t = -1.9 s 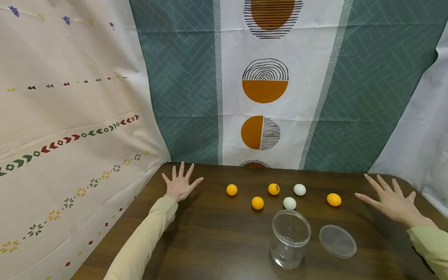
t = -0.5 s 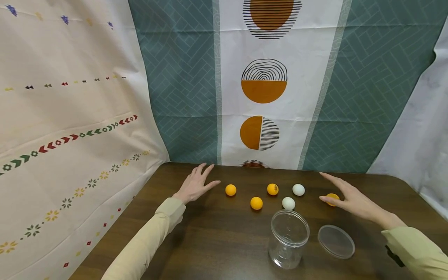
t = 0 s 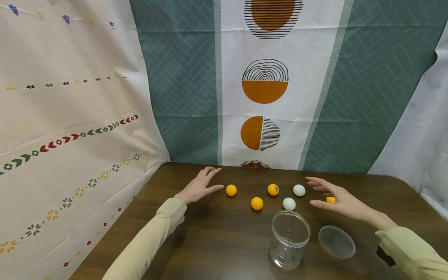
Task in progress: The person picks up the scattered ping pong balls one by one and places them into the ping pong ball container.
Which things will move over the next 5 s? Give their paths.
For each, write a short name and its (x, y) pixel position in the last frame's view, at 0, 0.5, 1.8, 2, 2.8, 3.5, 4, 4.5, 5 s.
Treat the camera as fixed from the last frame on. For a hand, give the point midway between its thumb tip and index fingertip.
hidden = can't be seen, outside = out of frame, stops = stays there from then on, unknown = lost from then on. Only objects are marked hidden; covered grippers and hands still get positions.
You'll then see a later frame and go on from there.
left hand: (219, 178) (223, 179) (228, 186) (228, 186) (230, 187) (232, 188) (233, 189) stops
right hand: (309, 190) (302, 195) (297, 218) (297, 219) (294, 221) stops

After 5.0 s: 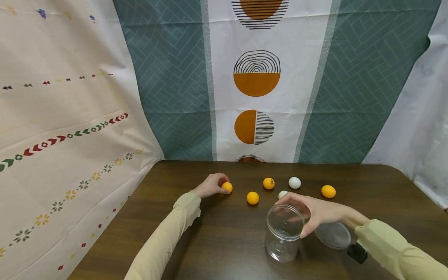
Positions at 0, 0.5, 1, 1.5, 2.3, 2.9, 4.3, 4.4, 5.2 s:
orange ping pong ball: (227, 188) (224, 187) (225, 187) (227, 186) (229, 184) (233, 183) (252, 185) (253, 186) (267, 193)
left hand: (227, 188) (225, 187) (226, 187) (227, 186) (229, 184) (234, 183) (252, 186) (253, 187) (266, 194)

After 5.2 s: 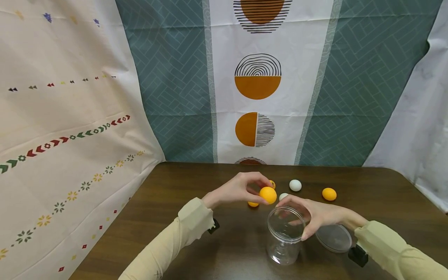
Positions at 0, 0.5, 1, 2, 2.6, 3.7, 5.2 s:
orange ping pong ball: (268, 195) (275, 202) (281, 206) (284, 212) (284, 215) (286, 250) (286, 250)
left hand: (267, 195) (274, 203) (279, 207) (282, 214) (282, 217) (282, 218) (274, 203)

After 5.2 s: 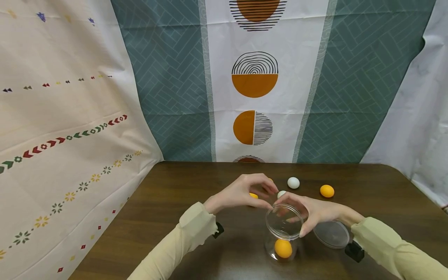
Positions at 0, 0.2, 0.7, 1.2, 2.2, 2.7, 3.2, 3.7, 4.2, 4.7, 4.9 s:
left hand: (272, 200) (270, 198) (266, 194) (260, 189) (251, 187) (249, 189) stops

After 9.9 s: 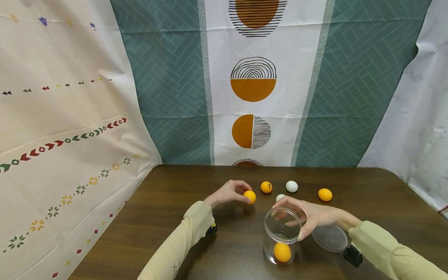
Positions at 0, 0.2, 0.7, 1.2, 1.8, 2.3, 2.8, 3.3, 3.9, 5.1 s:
orange ping pong ball: (249, 197) (249, 196) (249, 195) (250, 194) (249, 191) (253, 192) (255, 191) (257, 190) (264, 191) (276, 203)
left hand: (249, 196) (249, 196) (249, 195) (250, 194) (248, 190) (252, 191) (255, 191) (258, 189) (264, 191) (276, 203)

